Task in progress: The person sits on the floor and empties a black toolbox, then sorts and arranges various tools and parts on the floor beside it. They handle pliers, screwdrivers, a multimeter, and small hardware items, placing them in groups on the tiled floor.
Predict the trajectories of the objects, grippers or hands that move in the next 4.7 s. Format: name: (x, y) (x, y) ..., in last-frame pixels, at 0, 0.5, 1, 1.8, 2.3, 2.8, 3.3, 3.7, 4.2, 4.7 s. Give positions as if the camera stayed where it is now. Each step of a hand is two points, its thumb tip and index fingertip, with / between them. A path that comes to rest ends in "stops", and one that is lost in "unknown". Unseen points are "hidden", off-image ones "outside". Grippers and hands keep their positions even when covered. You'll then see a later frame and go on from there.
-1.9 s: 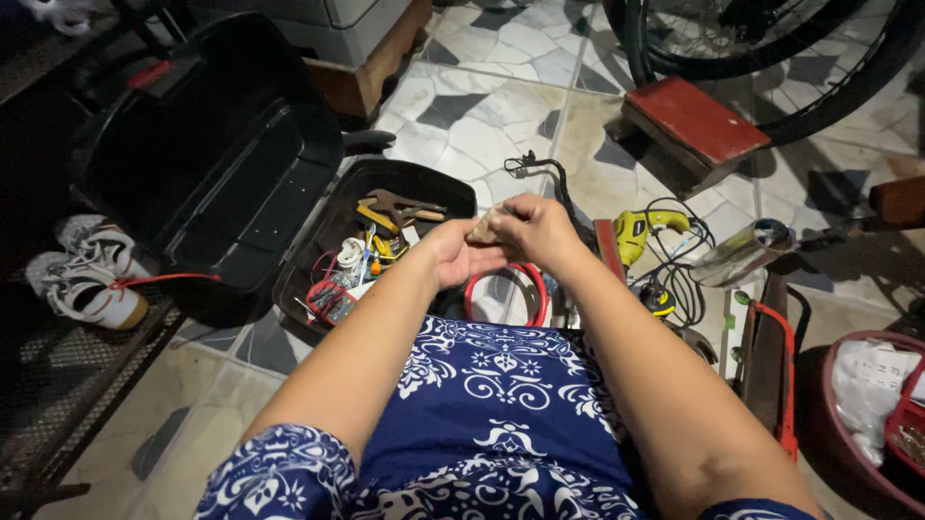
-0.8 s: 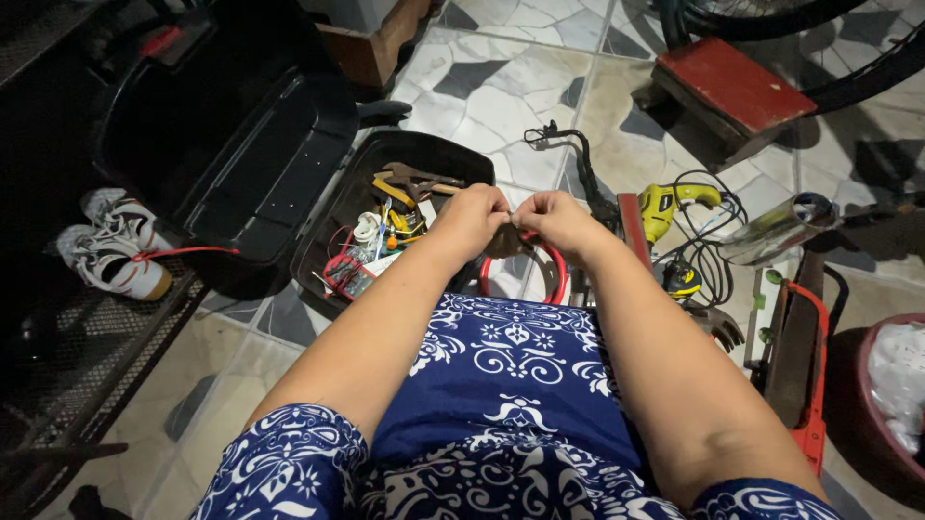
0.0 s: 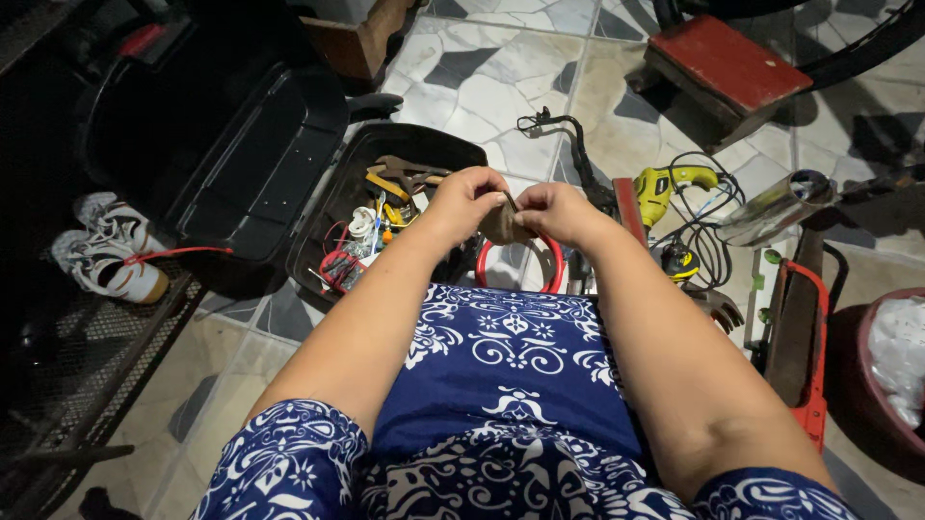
left hand: (504, 200)/(503, 195) (502, 201)/(508, 211) (496, 211)/(511, 207) (491, 226)/(507, 220) (498, 218)/(511, 220) (489, 215)/(508, 219) (485, 214)/(503, 218) stops
right hand: (522, 222)/(520, 219) (526, 194)/(525, 200) (514, 197)/(517, 208) (523, 212)/(511, 200) (515, 217)/(515, 200) (547, 186)/(531, 195) (547, 188)/(532, 201) (527, 209)/(525, 209) (509, 229)/(511, 222) (535, 183)/(532, 188)

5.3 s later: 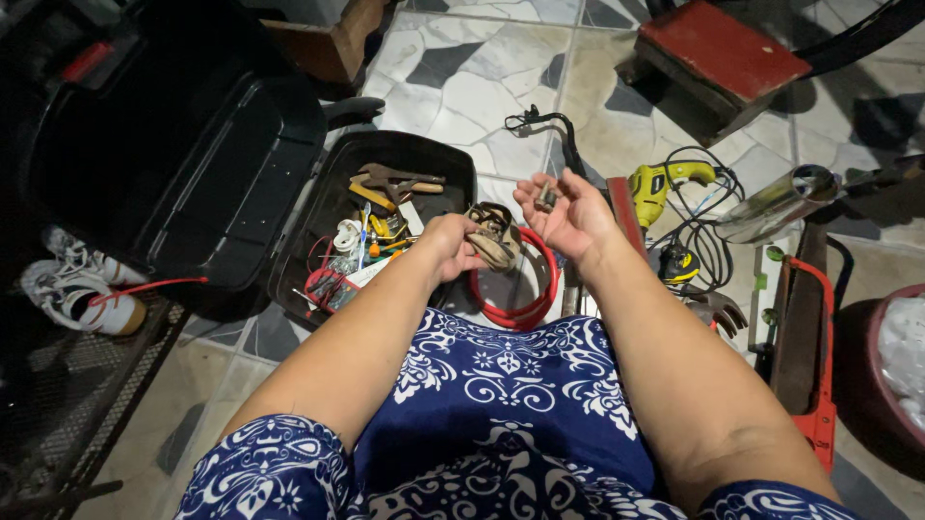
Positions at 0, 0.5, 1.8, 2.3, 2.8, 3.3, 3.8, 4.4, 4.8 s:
small beige zip pouch: (493, 237) (487, 236) (472, 201) (476, 202) (472, 199) (468, 192) (476, 198) stops
handful of small metal bolts and fittings: (546, 196) hidden hidden hidden hidden hidden hidden (530, 167) (528, 161)
left hand: (473, 223)/(489, 227) (472, 218)/(485, 219) (462, 177)/(462, 174) (468, 179)/(476, 174) (468, 168)/(486, 177) (468, 166)/(486, 172) (478, 163)/(495, 175) (463, 178)/(488, 185) (461, 174)/(487, 181)
right hand: (567, 172)/(543, 182) (500, 231)/(493, 215) (487, 178)/(499, 185) (494, 186)/(497, 195) (488, 183)/(494, 186) (474, 191)/(485, 197) (487, 172)/(493, 178) (535, 143)/(521, 138) (580, 136)/(517, 131)

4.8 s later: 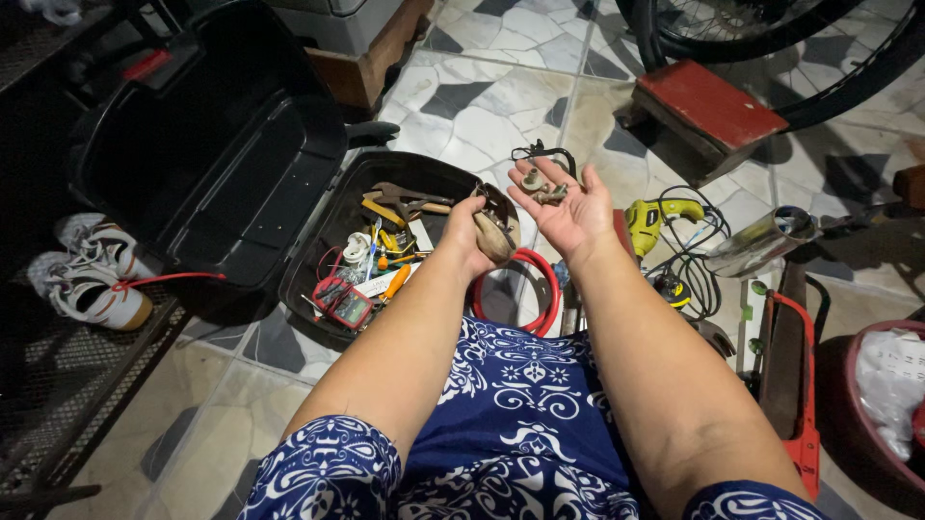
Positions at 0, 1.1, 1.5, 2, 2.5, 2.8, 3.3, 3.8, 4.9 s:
small beige zip pouch: (496, 225) (495, 227) (497, 228) (498, 223) (499, 223) (497, 219) (478, 218) (488, 196) (534, 185)
handful of small metal bolts and fittings: (543, 188) hidden hidden (558, 190) (567, 187) (576, 193) (594, 197) (623, 231) hidden
left hand: (482, 197)/(504, 205) (486, 197)/(506, 202) (489, 192)/(513, 200) (479, 186)/(507, 199) (482, 187)/(510, 201) (479, 184)/(506, 196) (459, 183)/(486, 190) (469, 160)/(499, 172) (539, 174)/(544, 175)
right hand: (591, 168)/(536, 160) (505, 203)/(504, 191) (506, 199)/(503, 191) (564, 181)/(546, 170) (599, 156)/(555, 157) (579, 164)/(570, 168) (603, 170)/(595, 172) (656, 214)/(626, 209) (621, 187)/(621, 181)

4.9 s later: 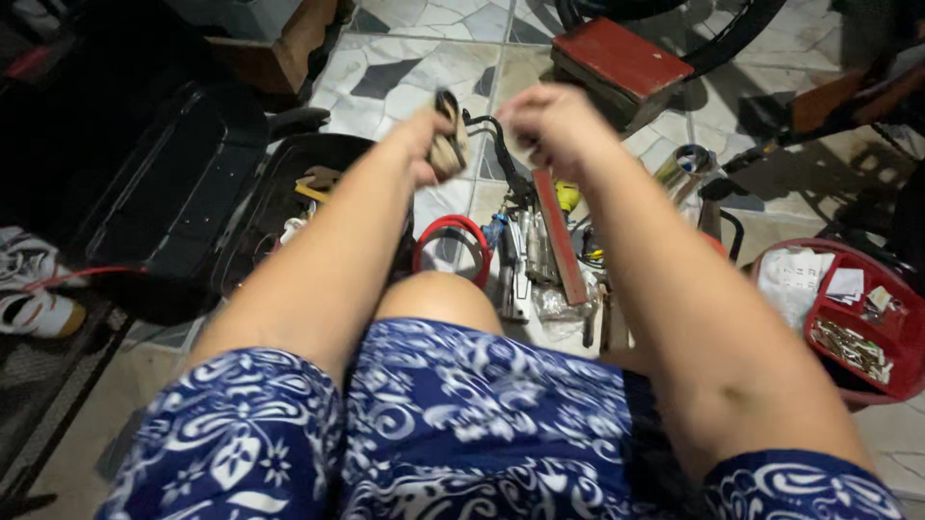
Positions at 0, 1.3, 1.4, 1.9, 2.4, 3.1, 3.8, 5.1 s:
small beige zip pouch: (448, 136) (416, 205) (412, 203) (412, 209) (416, 207) (411, 198) (413, 200) (442, 218)
left hand: (450, 124)/(457, 125) (418, 197)/(424, 189) (411, 192)/(418, 186) (411, 196)/(418, 193) (413, 191)/(419, 189) (406, 183)/(414, 178) (407, 187)/(413, 181) (436, 232)/(445, 203)
right hand: (509, 122)/(509, 116) (442, 200)/(443, 202) (459, 195)/(461, 200) (467, 233)/(472, 232) (474, 266)/(476, 265) (459, 232)/(459, 220) (465, 202)/(459, 196) (460, 216)/(452, 205)

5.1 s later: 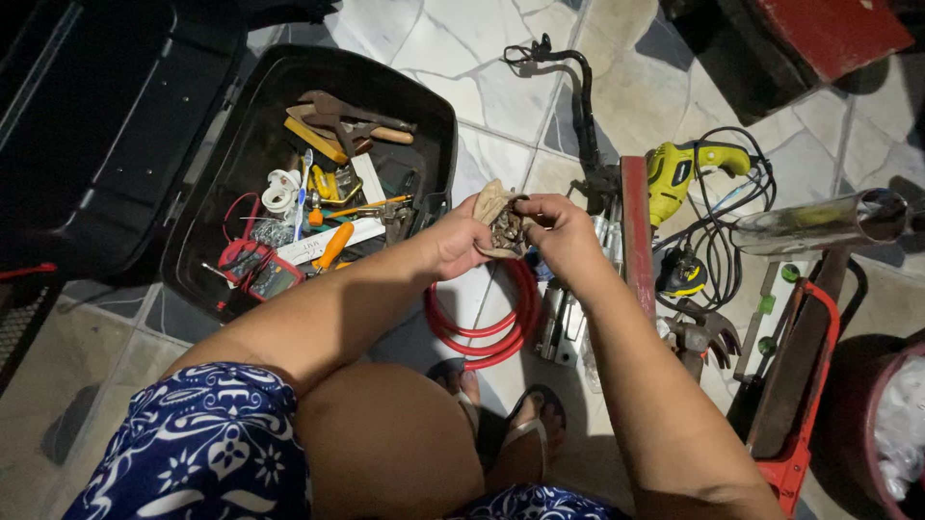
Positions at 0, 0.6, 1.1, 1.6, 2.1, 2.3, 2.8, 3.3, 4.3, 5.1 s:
small beige zip pouch: (500, 222) (499, 228) (493, 235) (492, 237) (479, 257) (480, 258) (481, 249) (482, 247) (485, 249) (481, 234)
small dark metal nut: hidden hidden hidden (509, 236) (524, 215) (523, 217) hidden hidden hidden hidden
left hand: (488, 245)/(508, 194) (486, 233)/(509, 211) (483, 222)/(496, 209) (477, 218)/(490, 211) (468, 238)/(487, 229) (466, 234)/(483, 227) (469, 229)/(485, 226) (470, 225)/(490, 229) (474, 226)/(490, 229) (485, 260)/(491, 231)
right hand: (528, 228)/(520, 207) (527, 233)/(518, 209) (509, 239)/(515, 228) (517, 233)/(519, 228) (527, 216)/(529, 213) (526, 217)/(526, 214) (524, 217)/(521, 211) (496, 246)/(488, 221) (506, 244)/(493, 228) (489, 257)/(488, 217)

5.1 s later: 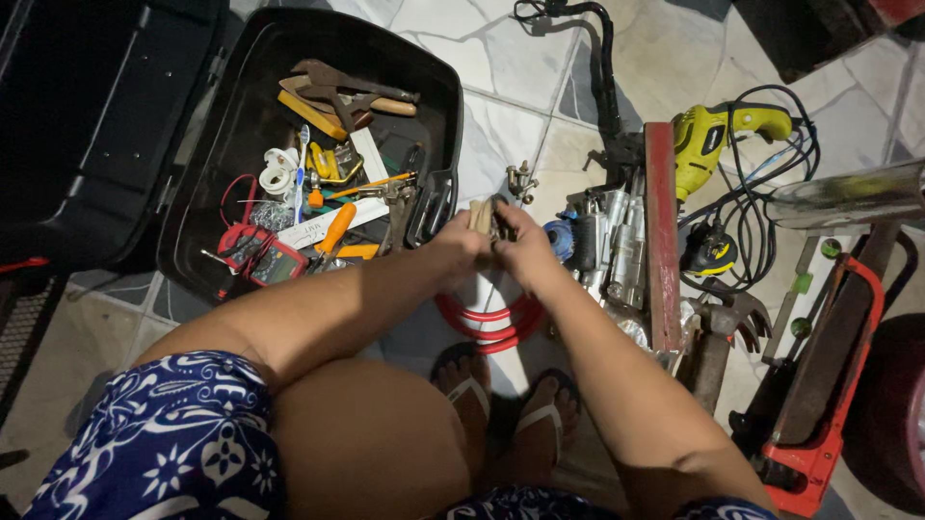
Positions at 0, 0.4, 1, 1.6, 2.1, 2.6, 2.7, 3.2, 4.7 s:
small beige zip pouch: (488, 221) (492, 187) stops
long rusty metal tool: hidden hidden hidden hidden hidden hidden hidden (371, 221) (479, 239)
left hand: (493, 250)/(498, 217) (489, 250)/(494, 222) (496, 251)/(502, 241) (384, 155)/(387, 134) (368, 245)/(361, 239) (407, 247)/(392, 229) (395, 236)/(396, 227) (379, 233)/(375, 228) (378, 220)/(382, 220)
right hand: (497, 246)/(495, 204) (500, 197)/(501, 159) (537, 202)/(532, 189) (572, 236)/(570, 203) (525, 311)/(513, 293) (557, 326)/(550, 314) (553, 330)/(546, 318) (544, 336)/(537, 325) (493, 273)/(483, 276)

